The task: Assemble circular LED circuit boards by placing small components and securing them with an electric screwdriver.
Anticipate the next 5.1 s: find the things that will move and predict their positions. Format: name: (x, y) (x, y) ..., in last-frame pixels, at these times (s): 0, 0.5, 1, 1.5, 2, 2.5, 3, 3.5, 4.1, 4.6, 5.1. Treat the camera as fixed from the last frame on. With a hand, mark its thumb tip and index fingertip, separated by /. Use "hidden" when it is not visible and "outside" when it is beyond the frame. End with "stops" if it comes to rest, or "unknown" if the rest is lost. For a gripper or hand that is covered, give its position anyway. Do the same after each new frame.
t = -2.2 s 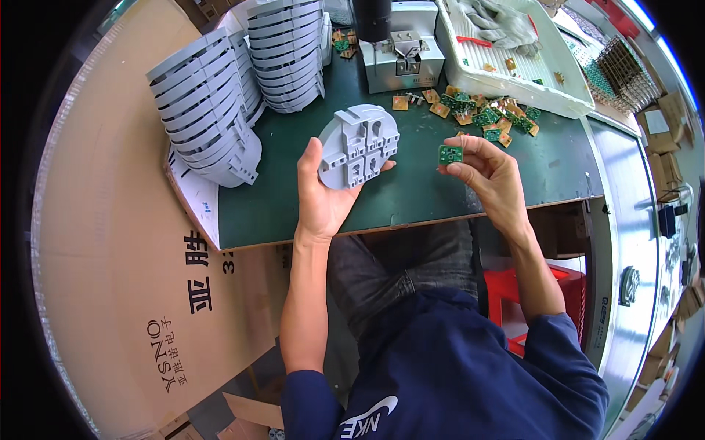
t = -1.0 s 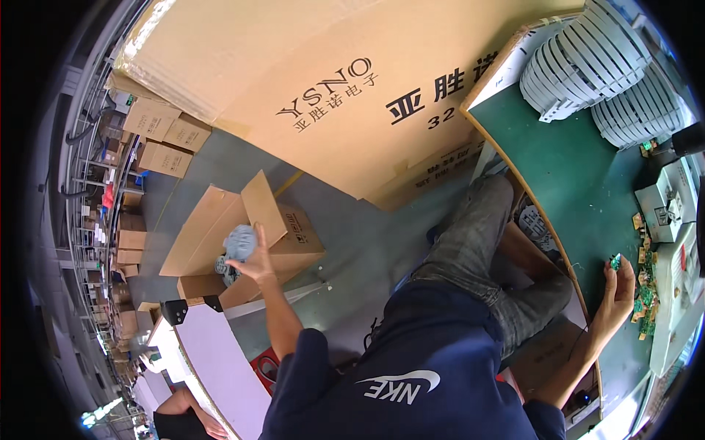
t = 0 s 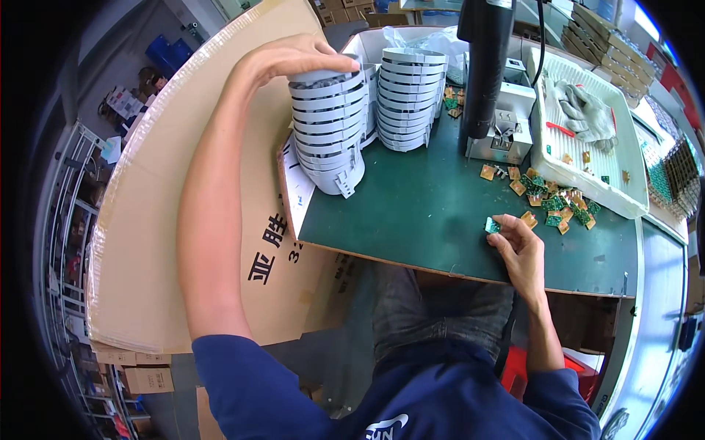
round gray plastic housing: (324, 75) (428, 196) (445, 215) (418, 203) (434, 206) (466, 217) (458, 206) stops
small green circuit board: (492, 225) (488, 224) (492, 223) (498, 222) (507, 215) (502, 221) (492, 235) (504, 233) (506, 229) (502, 228) (503, 223)
left hand: (356, 71)/(329, 61) (433, 230)/(422, 146) (450, 247)/(443, 178) (365, 190)/(431, 174) (402, 197)/(443, 182) (480, 235)/(478, 203) (479, 236)/(482, 225) (484, 240)/(490, 228) (489, 242)/(486, 232) (490, 235)/(484, 226) (490, 233)/(485, 225)
right hand: (494, 237)/(495, 219) (491, 236)/(493, 218) (492, 233)/(495, 217) (497, 233)/(499, 216) (508, 225)/(507, 207) (502, 231)/(497, 211) (491, 245)/(488, 218) (507, 248)/(497, 220) (505, 245)/(499, 215) (501, 241)/(498, 213) (501, 236)/(497, 208)

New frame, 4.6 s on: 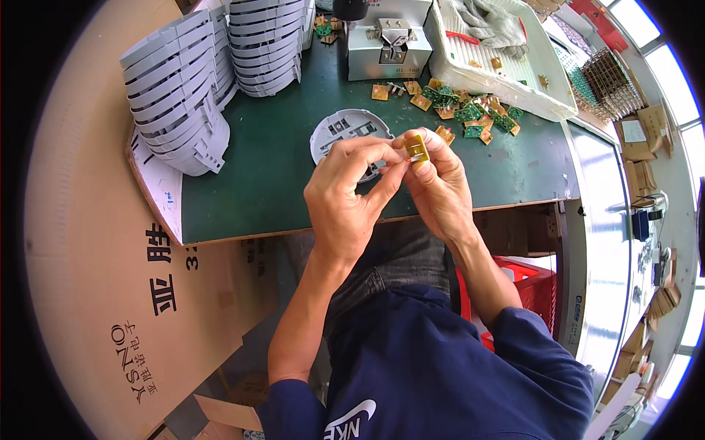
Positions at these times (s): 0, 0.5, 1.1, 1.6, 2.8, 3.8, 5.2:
round gray plastic housing: (349, 137) (349, 137) (355, 147) stops
small green circuit board: (416, 150) (416, 143) (379, 115) (340, 125) (346, 125) stops
black electric screwdriver: (350, 9) (350, 9) (350, 9) (350, 9) (350, 9) (400, 27) (351, 21)
left hand: (402, 163)/(392, 153) (402, 160)/(392, 151) (387, 192)/(321, 114) (373, 183)/(323, 113) (377, 180)/(331, 128) (376, 181)/(333, 128) (376, 179)/(334, 123)
right hand: (419, 167)/(404, 134) (417, 161)/(403, 128) (391, 127)/(387, 106) (351, 129)/(345, 110) outside outside outside/(330, 4)

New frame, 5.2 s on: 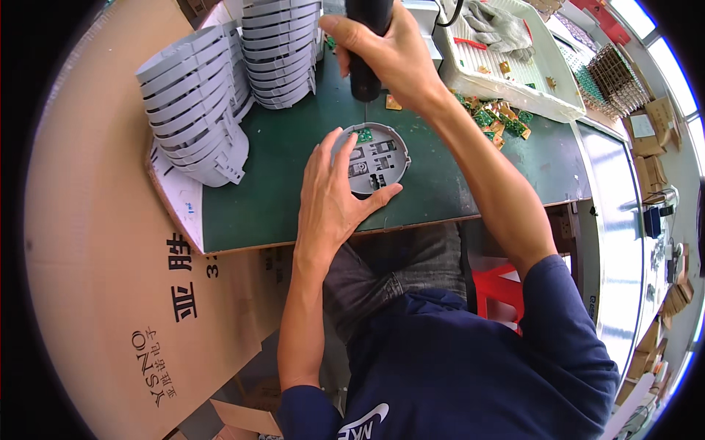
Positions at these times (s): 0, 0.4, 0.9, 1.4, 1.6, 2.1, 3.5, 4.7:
round gray plastic housing: (372, 158) (376, 163) (388, 153) (618, 225) (611, 238) (626, 322) stops
round gray plastic housing: (180, 53) (189, 48) (176, 24) (336, 126) (348, 136) (333, 143) outside hidden
round gray plastic housing: hidden hidden (185, 65) (185, 65) (185, 65) (185, 65) (185, 65) (262, 105)
black electric screwdriver: (367, 38) outside outside stops
left hand: (395, 188)/(352, 134) (205, 31)/(169, 28) (192, 53)/(167, 10) (356, 173)/(306, 69) (323, 153)/(347, 100) (260, 141)/(348, 112) outside (300, 152)/(229, 42)
right hand: (326, 16)/(344, 21) (389, 23)/outside (403, 177)/(394, 149) (635, 235)/(636, 232) (625, 240)/(635, 240) (457, 152)/(461, 134) (451, 135)/(442, 119) (456, 141)/(447, 134)

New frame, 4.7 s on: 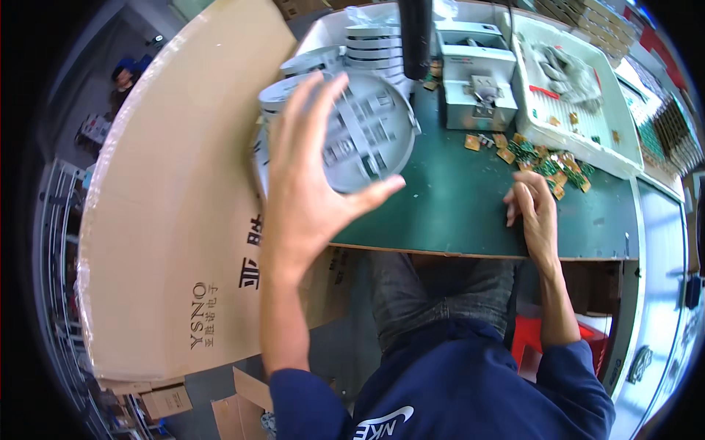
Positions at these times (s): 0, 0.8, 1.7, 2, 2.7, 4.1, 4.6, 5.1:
round gray plastic housing: (358, 132) (406, 186) (413, 200) (447, 192) (450, 186) (454, 191) stops
small green circuit board: hidden (512, 183) (492, 190) (506, 179) (490, 200) (446, 166) stops
left hand: (384, 175)/(335, 78) (354, 181)/(416, 155) (372, 203)/(429, 170) (460, 222)/(447, 164) (478, 211)/(476, 199) (474, 220)/(432, 159) (471, 217)/(441, 167) (469, 215)/(441, 167)
right hand: (518, 184)/(512, 177) (509, 191)/(508, 166) (491, 199)/(491, 176) (499, 191)/(500, 168) (486, 208)/(485, 183) (455, 172)/(449, 152) (466, 180)/(455, 164) (473, 178)/(459, 163)

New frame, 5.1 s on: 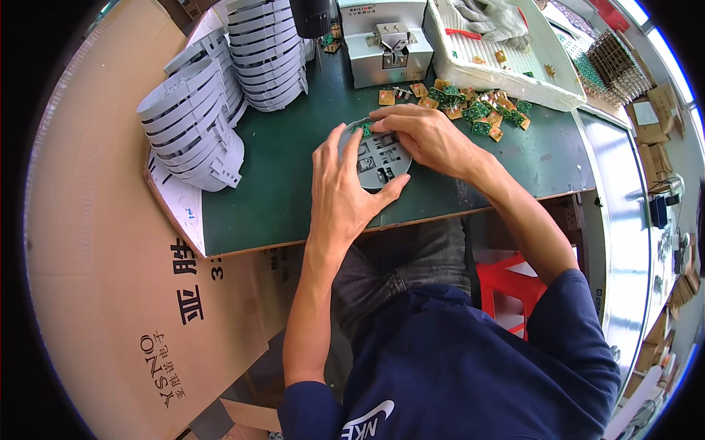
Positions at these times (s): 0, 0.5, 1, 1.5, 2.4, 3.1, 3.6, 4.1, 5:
round gray plastic housing: (378, 155) (378, 155) (381, 152) (380, 156) (382, 154) (382, 153) (381, 157) (392, 146) (634, 234)
round gray plastic housing: (177, 87) (177, 87) (177, 87) (177, 87) (177, 87) (177, 87) (184, 83) (171, 46) (364, 151)
black electric screwdriver: (311, 18) (311, 18) (333, 0) outside (371, 30) (354, 35) outside (368, 12) (368, 12)
left hand: (401, 178)/(358, 131) (396, 177)/(355, 130) (399, 180)/(356, 130) (403, 184)/(355, 133) (401, 180)/(360, 130) (400, 178)/(360, 128) (211, 57)/(160, 44) (218, 68)/(164, 17) (295, 135)/(382, 108)
right hand: (397, 136)/(379, 123) (407, 141)/(379, 128) outside outside (330, 35)/(342, 23) (312, 62)/(317, 32) (361, 29)/(376, 3) (413, 167)/(400, 136) (533, 138)/(535, 109)

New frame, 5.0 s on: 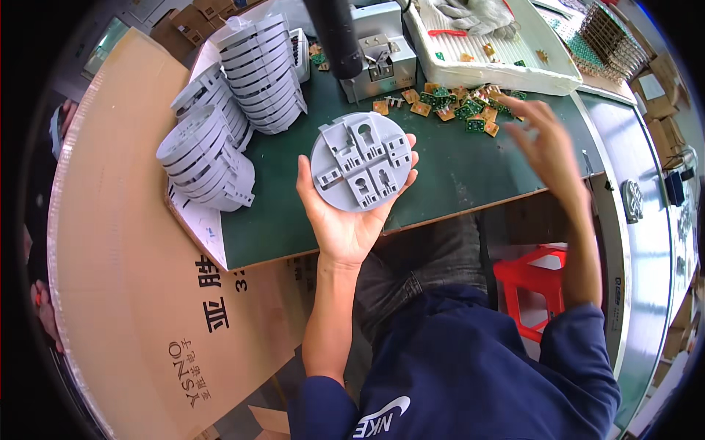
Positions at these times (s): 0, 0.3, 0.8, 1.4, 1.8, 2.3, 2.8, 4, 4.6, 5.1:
round gray plastic housing: (361, 162) (357, 173) (378, 172) (394, 168) (394, 168) (394, 168) (394, 168) (394, 168) (394, 168) (400, 173)
small green circuit board: hidden hidden (489, 99) (481, 105) (439, 146) (439, 148) (437, 161) (439, 165) (426, 159) (383, 145)
left hand: (295, 153)/(375, 119) (287, 168)/(366, 132) (337, 169)/(381, 144) (423, 177)/(396, 138) (435, 150)/(436, 140) (434, 165)/(420, 145) (424, 172)/(423, 157) (430, 180)/(419, 169) (421, 179)/(410, 171) (429, 195)/(366, 143)
right hand: (534, 129)/(532, 99) (462, 122)/(467, 97) (484, 113)/(492, 94) (474, 115)/(477, 93) (443, 171)/(443, 122) (445, 169)/(442, 133) (444, 176)/(433, 145) (439, 182)/(432, 149) (428, 179)/(423, 147) (399, 148)/(385, 132)

